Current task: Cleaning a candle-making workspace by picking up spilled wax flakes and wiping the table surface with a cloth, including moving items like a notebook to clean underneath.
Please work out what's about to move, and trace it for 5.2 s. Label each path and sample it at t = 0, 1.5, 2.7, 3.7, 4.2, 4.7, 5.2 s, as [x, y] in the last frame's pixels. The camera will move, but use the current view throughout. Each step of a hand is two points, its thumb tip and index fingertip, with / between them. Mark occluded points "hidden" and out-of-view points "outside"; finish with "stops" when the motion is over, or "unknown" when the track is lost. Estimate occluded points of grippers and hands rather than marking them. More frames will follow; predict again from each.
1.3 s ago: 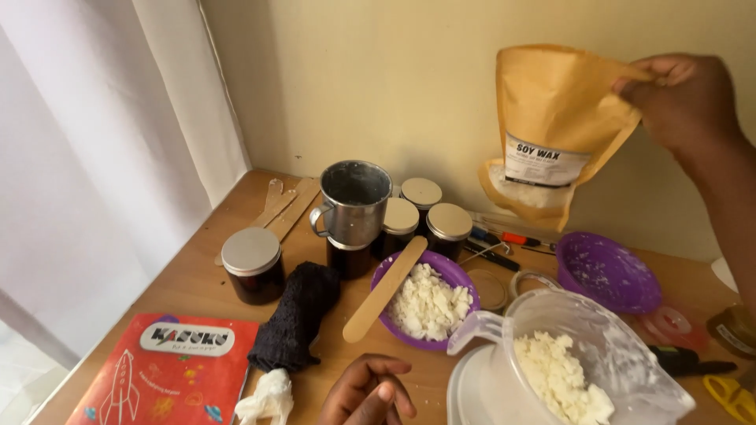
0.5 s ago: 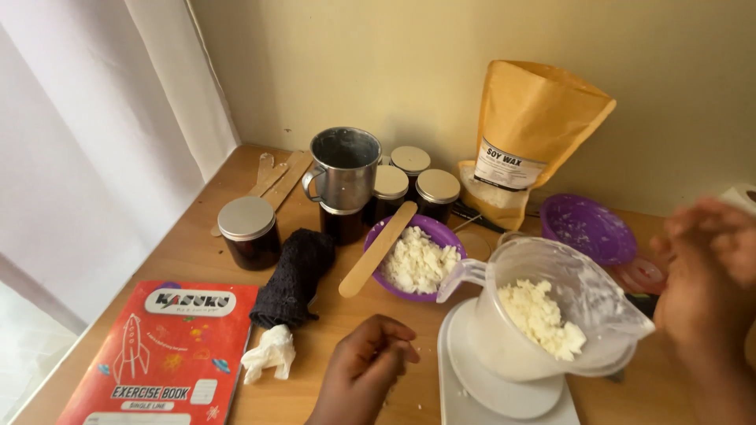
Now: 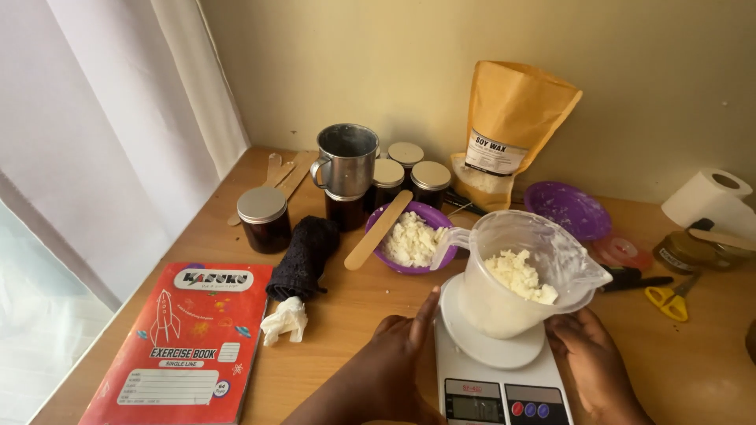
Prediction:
brown soy wax pouch: [507, 133] [507, 133] [507, 133] [508, 157] [511, 148] [504, 142] [508, 133]
white digital kitchen scale: [499, 364] [489, 343] stops
clear plastic jug of wax flakes: [520, 274] [518, 258] stops
left hand: outside/[429, 290] [434, 395]/[467, 383] [459, 363]/[460, 345] [506, 123]/[499, 116] [501, 99]/[491, 95] [476, 92]/[474, 77] [511, 103]/[455, 112]
right hand: [555, 329]/[553, 312] [581, 308]/[567, 302] [570, 258]/[570, 244] [525, 127]/[525, 114] [534, 98]/[544, 91] [541, 113]/[545, 120] [548, 156]/[560, 148]

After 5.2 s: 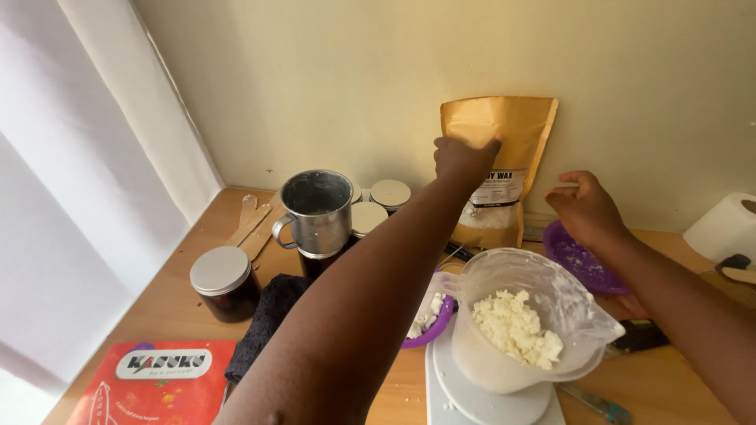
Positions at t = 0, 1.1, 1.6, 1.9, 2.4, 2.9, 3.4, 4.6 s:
brown soy wax pouch: [501, 168] [498, 183] stops
white digital kitchen scale: [487, 407] [487, 407] [487, 407] [487, 407] outside outside outside outside
clear plastic jug of wax flakes: [523, 321] [523, 321] [523, 321] [523, 321] [521, 327] [520, 325] [570, 354] outside
left hand: [501, 137]/[439, 146] [434, 403]/[425, 364] [397, 399]/[424, 361] [392, 399]/[422, 365] [411, 395]/outside [415, 381]/[429, 384] [448, 400]/[464, 405] outside
right hand: [548, 194]/[562, 182] [609, 378]/[574, 336] [633, 372]/[599, 348] [628, 369]/[597, 350] [571, 383]/[555, 367] [556, 401]/[541, 371] outside/[597, 410] outside

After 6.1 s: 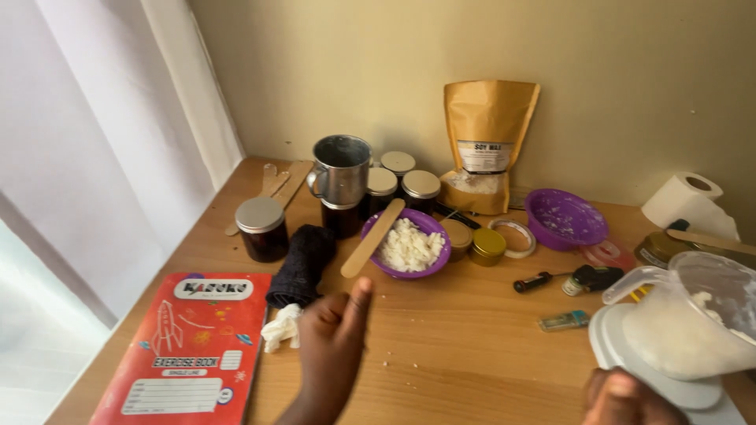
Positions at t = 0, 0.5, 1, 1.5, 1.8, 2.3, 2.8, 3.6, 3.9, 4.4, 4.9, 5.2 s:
dark terry cloth: [302, 264] [300, 244] [307, 241] [306, 271] [313, 269] [316, 264] [326, 278] [546, 349] [594, 364] [483, 343] [430, 358] [487, 391]
left hand: [378, 286]/[354, 333] [290, 255]/[284, 236] [279, 241]/[298, 231] [291, 241]/[314, 233] [293, 237]/[316, 246] [267, 228]/[294, 229] [291, 239]/[309, 242] [536, 331]/[557, 283] [477, 279]/[491, 270] [315, 270]/[333, 279] [301, 275]/[324, 287] [281, 266]/[308, 277]
right hand: [626, 374]/outside [436, 364]/[449, 413] [341, 281]/[339, 271] [337, 240]/[341, 235] [310, 270]/[333, 244] [371, 251]/[354, 235] [375, 272]/[361, 262] [585, 304]/[541, 296] [601, 367]/[596, 335] [501, 366]/[487, 318] [442, 364]/[421, 343] [496, 422]/[488, 375]

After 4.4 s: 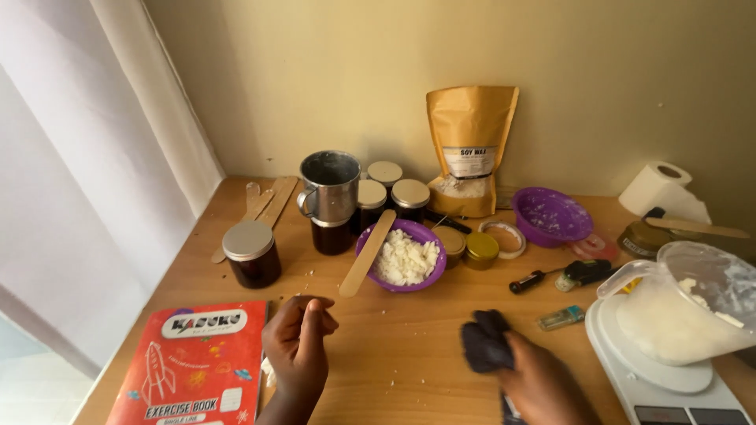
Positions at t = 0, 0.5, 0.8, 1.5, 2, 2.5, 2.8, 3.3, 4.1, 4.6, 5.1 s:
dark terry cloth: [490, 352] [441, 375] [498, 399] [367, 350] [490, 348] [396, 328] [357, 345] [417, 390] [333, 363] [352, 359] [400, 339]
crumpled white tissue: [268, 368] [268, 368] [268, 368] [268, 368] [268, 368] [290, 331] [288, 318] [276, 308] [242, 294] [244, 291] [257, 306]
left hand: [316, 300]/[334, 307] [301, 309]/[326, 317] [279, 301]/[308, 308] [263, 295]/[293, 302] [310, 306]/[301, 312] [286, 330]/[301, 320] [280, 330]/[298, 302] [274, 302]/[282, 285] [249, 292]/[239, 275] [257, 290]/[248, 275] [335, 301]/[325, 268]
right hand: [510, 373]/[491, 325] [453, 379]/[428, 359] outside/[496, 381] [371, 350]/[365, 319] [492, 352]/[481, 324] [408, 334]/[392, 304] [396, 348]/[348, 335] [444, 421]/[413, 382] [335, 388]/[348, 346] [376, 352]/[346, 332] [423, 336]/[398, 327]

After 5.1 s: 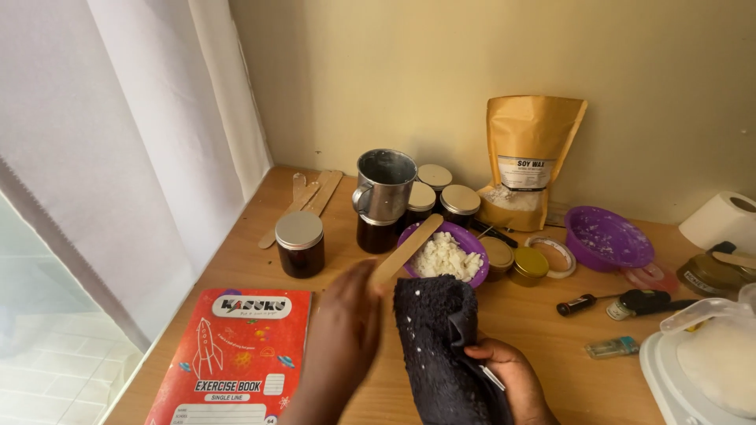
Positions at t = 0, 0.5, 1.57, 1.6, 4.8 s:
dark terry cloth: [443, 348] [465, 343] [460, 348] [461, 350] [564, 397]
crumpled white tissue: [316, 297] [327, 311] stops
left hand: [388, 302]/[378, 267] [410, 311]/[405, 297] [437, 331]/[436, 321] [443, 337]/[440, 322] [529, 376]/[541, 382]
right hand: [468, 349]/[441, 336] [487, 345]/[469, 331] [491, 345]/[452, 329] [489, 347]/[448, 324] unknown

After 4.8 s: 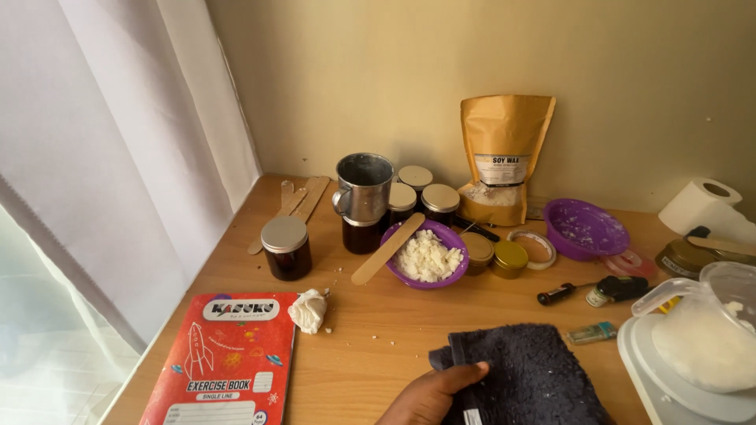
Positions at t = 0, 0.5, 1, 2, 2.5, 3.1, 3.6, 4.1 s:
dark terry cloth: [522, 378] [540, 377] [552, 376] [454, 401] [333, 365] [431, 376] [592, 362] [567, 378]
crumpled white tissue: [308, 311] [308, 311] [308, 311] [312, 309] [285, 287] [293, 283] [294, 284] [301, 285]
left hand: [488, 360]/[503, 365] [448, 318]/[529, 377] [306, 273]/[326, 282] [311, 312]/[312, 295] [276, 298]/[284, 282] [284, 294]/[288, 278] [288, 292]/[289, 280] [294, 292]/[296, 279]

